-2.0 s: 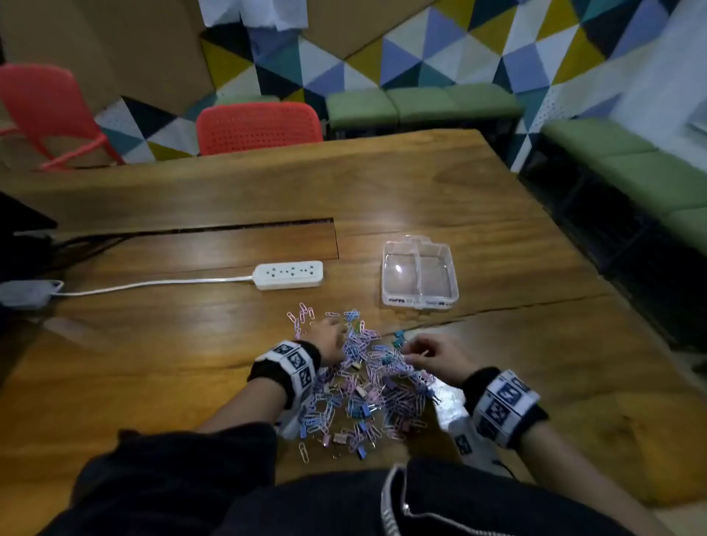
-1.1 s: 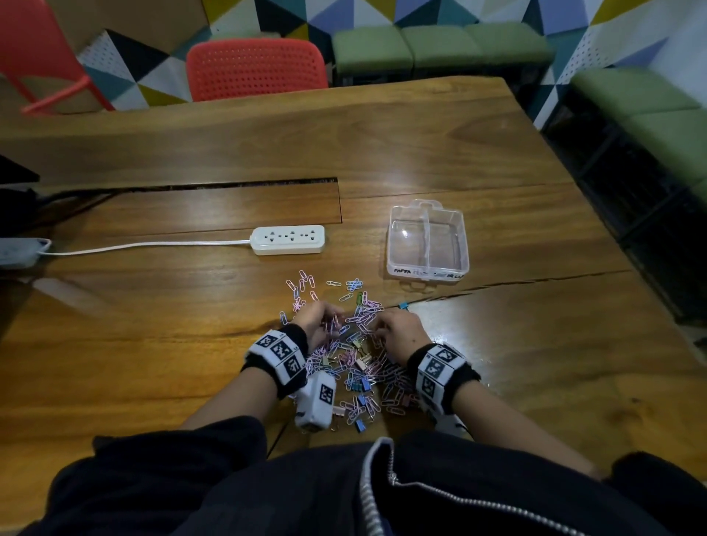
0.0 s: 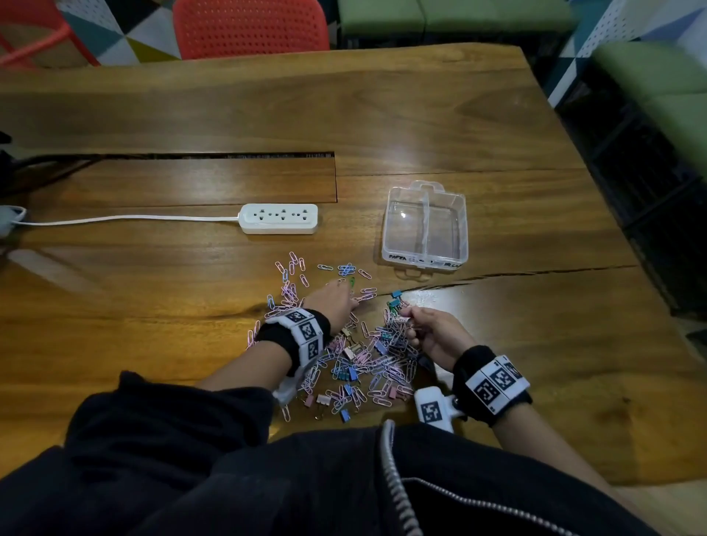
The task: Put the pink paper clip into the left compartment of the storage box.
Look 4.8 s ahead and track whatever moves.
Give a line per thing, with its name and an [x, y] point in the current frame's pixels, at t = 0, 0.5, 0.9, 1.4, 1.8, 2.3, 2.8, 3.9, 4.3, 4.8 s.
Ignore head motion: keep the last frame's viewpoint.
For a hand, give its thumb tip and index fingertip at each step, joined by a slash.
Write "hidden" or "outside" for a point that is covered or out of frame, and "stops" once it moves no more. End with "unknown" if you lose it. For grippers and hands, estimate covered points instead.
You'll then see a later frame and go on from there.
bunch of pastel paper clips: hidden [329, 323] hidden hidden hidden hidden hidden hidden hidden [350, 323]
left hand: [358, 295]/[347, 289] [338, 308]/[332, 314] [362, 329]/[363, 338] [378, 355]/[367, 349] [378, 329]/[374, 339] [403, 377]/[393, 352] [391, 346]/[379, 355] [394, 399]/[387, 369] [387, 364]/[376, 364] [366, 313]/[365, 312]
right hand: [412, 308]/[400, 313] [363, 360]/[362, 336] [372, 346]/[376, 349] [411, 356]/[400, 340] [426, 342]/[422, 354] [424, 350]/[417, 361] [397, 374]/[399, 361] [418, 360]/[430, 380] [399, 372]/[411, 373] [404, 358]/[413, 359]

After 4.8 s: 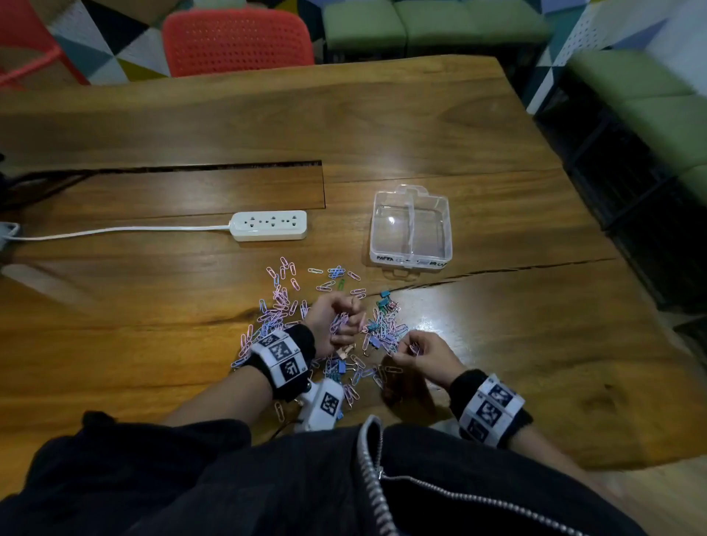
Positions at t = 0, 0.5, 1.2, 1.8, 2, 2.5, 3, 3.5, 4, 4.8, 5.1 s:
bunch of pastel paper clips: [340, 323] [387, 233] stops
pink paper clip: [414, 349] [409, 229] hidden hidden hidden hidden hidden hidden hidden hidden hidden
left hand: [354, 312]/[353, 310] [393, 197]/[406, 209] [383, 345]/[393, 315] [386, 324]/[388, 323] [377, 311]/[384, 304] [394, 348]/[390, 339] [394, 335]/[385, 334] [404, 338]/[398, 340] [397, 347]/[392, 334] [359, 312]/[359, 322] [351, 328]/[352, 330]
right hand: [394, 354]/[401, 355] [403, 215]/[397, 217] [410, 343]/[415, 326] [431, 363]/[420, 342] [412, 360]/[417, 331] [421, 342]/[416, 340] [432, 327]/[428, 317] [412, 343]/[416, 342] [451, 337]/[441, 327] [404, 355]/[404, 355] [403, 353]/[406, 355]

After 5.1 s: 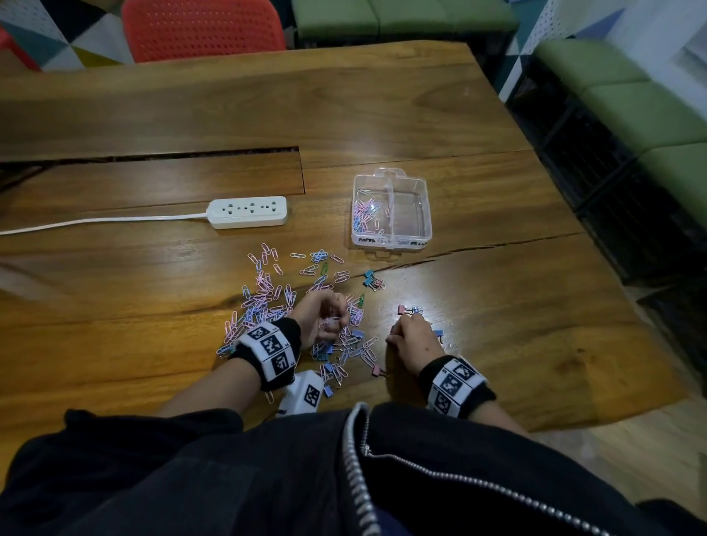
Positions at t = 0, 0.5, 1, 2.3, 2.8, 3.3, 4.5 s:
bunch of colored paper clips: [330, 323] [336, 340] hidden hidden hidden hidden hidden
left hand: [337, 307]/[338, 308] [348, 322]/[353, 330] [365, 350]/[362, 339] [347, 365]/[338, 348] [349, 346]/[338, 351] [346, 349]/[335, 348] [324, 350]/[316, 354]
right hand: [389, 330]/[392, 332] [389, 327]/[383, 330] [376, 339]/[381, 344] [385, 335]/[378, 326] [383, 367]/[387, 357] [360, 361]/[366, 358] [334, 357]/[338, 347]

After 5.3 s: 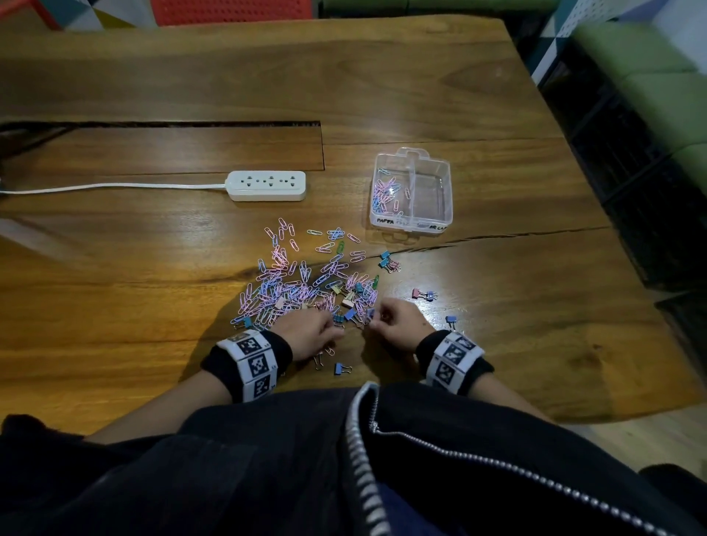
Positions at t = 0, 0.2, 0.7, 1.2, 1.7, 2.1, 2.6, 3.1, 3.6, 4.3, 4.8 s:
bunch of colored paper clips: hidden hidden [314, 315] [321, 305] [327, 296] [332, 288] [331, 287] [329, 287] [328, 286] hidden hidden
left hand: [342, 329]/[329, 331] [339, 345]/[330, 335] [327, 298]/[324, 302] [369, 301]/[371, 292] [364, 301]/[350, 293] [341, 276]/[339, 278] [368, 297]/[358, 298] [360, 301]/[349, 297] [334, 279]/[327, 273] [367, 291]/[357, 277] [368, 292]/[350, 271]
right hand: [369, 320]/[375, 322] [385, 312]/[392, 307] [370, 297]/[378, 300] [384, 313]/[390, 309] [383, 325]/[387, 327] [399, 296]/[386, 294] [368, 296]/[383, 296] [390, 298]/[389, 296] [367, 272]/[369, 291] [372, 289]/[382, 295] [388, 289]/[381, 283]

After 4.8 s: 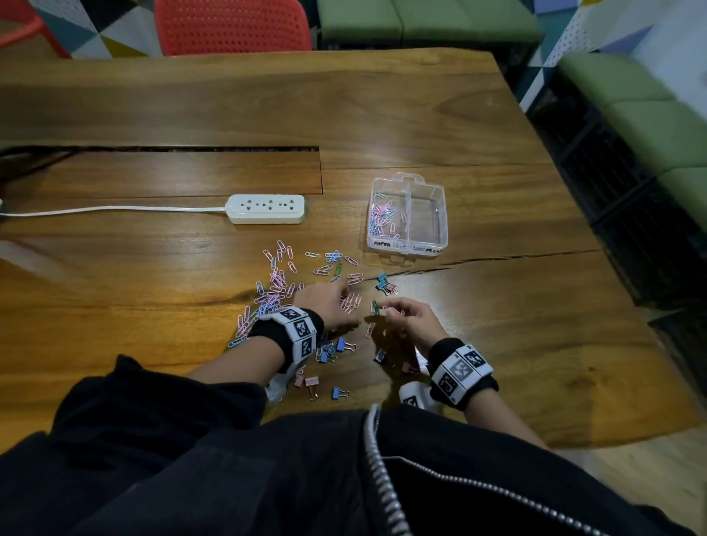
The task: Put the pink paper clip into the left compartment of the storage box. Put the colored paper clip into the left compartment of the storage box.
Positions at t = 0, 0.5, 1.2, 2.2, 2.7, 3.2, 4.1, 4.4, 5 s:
bunch of colored paper clips: hidden hidden hidden [328, 318] [376, 216] [387, 217] stops
small bunch of pink and blue paper clips: hidden hidden hidden hidden hidden hidden [344, 281] [334, 284] [332, 296]
left hand: [365, 315]/[347, 293] [357, 306]/[350, 315] [361, 311]/[346, 311] [344, 306]/[346, 304] [380, 193]/[391, 200] [352, 242]/[354, 239] [344, 284]/[347, 280] [339, 278]/[346, 272] [333, 288]/[348, 285]
right hand: [385, 312]/[378, 306] [369, 308]/[386, 320] [383, 306]/[382, 300] [371, 310]/[375, 315] [395, 214]/[398, 217] [380, 262]/[375, 255] [382, 295]/[386, 276] [375, 286]/[382, 275] [378, 284]/[374, 284]

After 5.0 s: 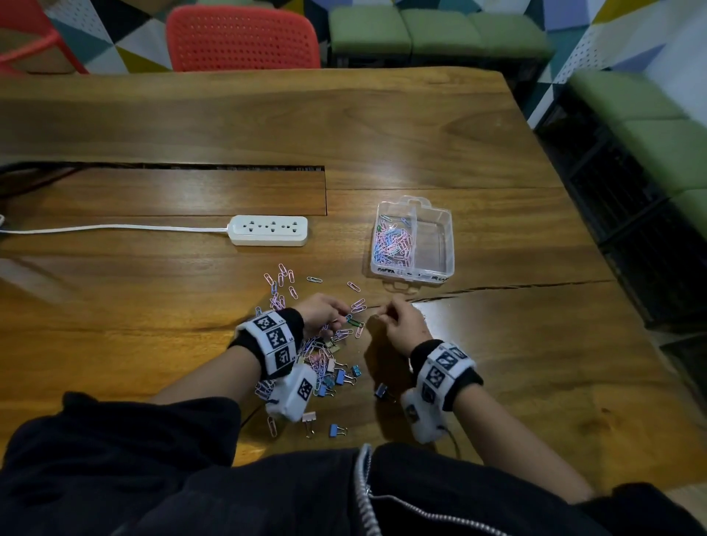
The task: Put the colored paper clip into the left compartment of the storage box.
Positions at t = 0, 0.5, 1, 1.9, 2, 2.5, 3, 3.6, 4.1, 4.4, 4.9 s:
small bunch of pink and blue paper clips: [333, 325] hidden hidden hidden hidden hidden [298, 323] [298, 324] [298, 326] [300, 329] hidden
left hand: [334, 317]/[349, 314] [349, 329]/[345, 325] [345, 314]/[343, 323] [331, 303]/[332, 312] [338, 300]/[333, 320] [346, 318]/[337, 328] [316, 304]/[316, 313] [323, 330]/[316, 330] [313, 317]/[307, 318] [318, 303]/[317, 319] [336, 330]/[331, 322]
right hand: [380, 313]/[377, 314] [352, 325]/[362, 317] [365, 333]/[366, 323] [352, 307]/[355, 301] [354, 306]/[357, 302] [365, 311]/[360, 302] [347, 310]/[347, 316] [333, 341]/[325, 319] [339, 341]/[350, 336] [350, 331]/[356, 332] [350, 342]/[354, 329]

